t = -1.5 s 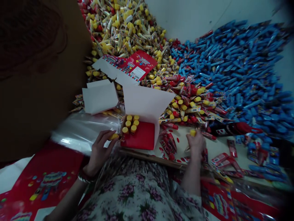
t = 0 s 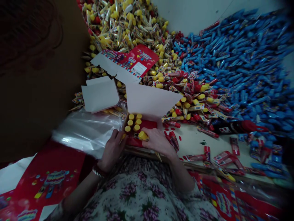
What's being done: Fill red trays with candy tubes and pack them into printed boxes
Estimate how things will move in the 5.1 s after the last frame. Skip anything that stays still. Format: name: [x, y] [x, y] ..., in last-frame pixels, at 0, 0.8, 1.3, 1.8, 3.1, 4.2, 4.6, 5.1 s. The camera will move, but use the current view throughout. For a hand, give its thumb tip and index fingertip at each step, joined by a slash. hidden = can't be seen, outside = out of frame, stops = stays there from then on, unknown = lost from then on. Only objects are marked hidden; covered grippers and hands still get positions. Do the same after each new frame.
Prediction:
yellow-capped candy tube: [142, 136] [134, 134] [130, 140] hidden [133, 133] stops
yellow-capped candy tube: [145, 138] [145, 137] [145, 137] [148, 136] hidden [122, 139] stops
yellow-capped candy tube: [158, 155] [153, 156] [150, 156] [154, 155] hidden [146, 144] [136, 143] hidden
left hand: [126, 136]/[126, 133] [126, 141]/[126, 132] [129, 149]/[128, 141] [132, 137]/[137, 134] [118, 136]/[123, 133] [126, 140]/[126, 131] stops
right hand: [143, 141]/[141, 135] [136, 139]/[136, 136] [140, 142]/[138, 133] [145, 138]/[146, 132] [130, 143]/[123, 141] [143, 143]/[145, 141] [134, 139]/[136, 139] [129, 140]/[132, 141]

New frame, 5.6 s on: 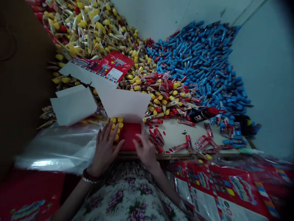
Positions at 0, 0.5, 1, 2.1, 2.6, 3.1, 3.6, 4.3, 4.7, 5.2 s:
red candy tube: [154, 140] hidden hidden [154, 130] [158, 127] hidden hidden hidden hidden hidden
red candy tube: [159, 136] [171, 135] [183, 134] [163, 128] [165, 129] [173, 126] [157, 125] [143, 125] [133, 122] [132, 122]
left hand: [122, 141]/[118, 125] [130, 138]/[128, 124] [158, 131]/[157, 130] [158, 143]/[163, 139] [156, 137]/[156, 135] [123, 121]/[123, 122] stops
right hand: [135, 142]/[136, 134] [153, 139]/[156, 127] [179, 135]/[188, 131] [162, 129]/[162, 125] [162, 131]/[163, 128] [169, 127]/[173, 121] [154, 124]/[154, 123] [147, 122]/[148, 119] [133, 124]/[133, 120] [130, 120]/[128, 122]

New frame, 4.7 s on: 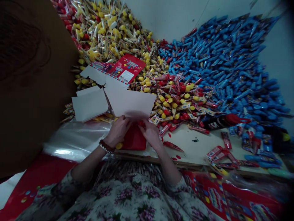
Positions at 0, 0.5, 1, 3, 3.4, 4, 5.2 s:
red candy tube: [173, 146] [173, 146] [173, 146] [173, 146] [173, 146] [173, 146] [157, 146]
right hand: [140, 126]/[140, 121] [137, 121]/[136, 123] [142, 124]/[143, 118] [141, 131]/[132, 128] [139, 129]/[132, 125] [204, 143]/[214, 144] unknown

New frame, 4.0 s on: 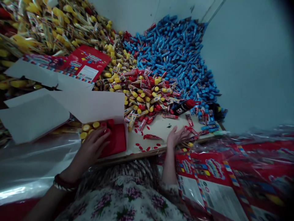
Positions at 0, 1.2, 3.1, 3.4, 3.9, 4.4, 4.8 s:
red candy tube: [152, 137] [137, 141] [92, 150] hidden hidden hidden hidden
red candy tube: hidden hidden [121, 136] [118, 135] [115, 135] [111, 135] [109, 135]
red candy tube: hidden hidden [138, 154] [134, 150] [132, 149] [132, 151] [154, 178]
left hand: [105, 140]/[112, 132] [137, 156]/[143, 150] [97, 151]/[94, 145] [99, 146]/[101, 142] [97, 147]/[100, 146] [100, 141]/[104, 138] [100, 139]/[103, 137]

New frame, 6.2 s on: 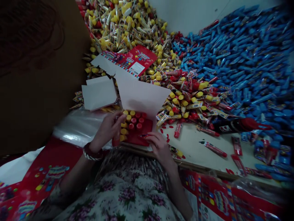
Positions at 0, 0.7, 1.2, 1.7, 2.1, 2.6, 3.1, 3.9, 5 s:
red candy tube: [116, 138] [130, 175] [117, 156] [116, 159] [117, 147] hidden hidden [130, 133] [130, 133]
red candy tube: [145, 136] hidden hidden hidden hidden hidden [140, 133] stops
red candy tube: [178, 129] [178, 129] [178, 129] [178, 129] [178, 129] [178, 129] [178, 129] [178, 129] [186, 138]
left hand: [127, 115]/[126, 120] [128, 175]/[138, 163] [122, 151]/[129, 148] [119, 173]/[131, 148] [123, 146]/[123, 141] [128, 137]/[135, 136] [128, 137]/[135, 138] [128, 136]/[135, 135] [127, 137]/[133, 137]
right hand: [151, 141]/[144, 139] [141, 139]/[139, 141] [139, 138]/[136, 140] [146, 138]/[139, 142] [138, 136]/[135, 135] [138, 128]/[133, 125] [163, 132]/[159, 128] [162, 141]/[160, 136] [187, 136]/[187, 136]

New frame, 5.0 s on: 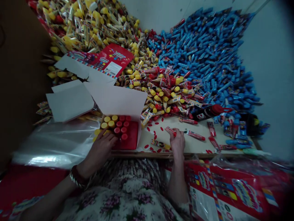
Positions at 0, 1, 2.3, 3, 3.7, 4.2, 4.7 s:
red candy tube: [171, 131] [173, 137] [127, 146] [133, 145] [125, 144] [122, 143] hidden
left hand: [111, 143]/[118, 143] [158, 127]/[162, 124] [110, 158]/[115, 148] [109, 157]/[115, 146] [109, 154]/[117, 145] [120, 151]/[119, 137] [125, 139]/[127, 125]
right hand: [171, 130]/[171, 129] [175, 138]/[176, 137] [134, 148]/[128, 143] [135, 144]/[138, 144] [123, 141]/[129, 143] [154, 129]/[155, 135] [147, 137]/[151, 128]

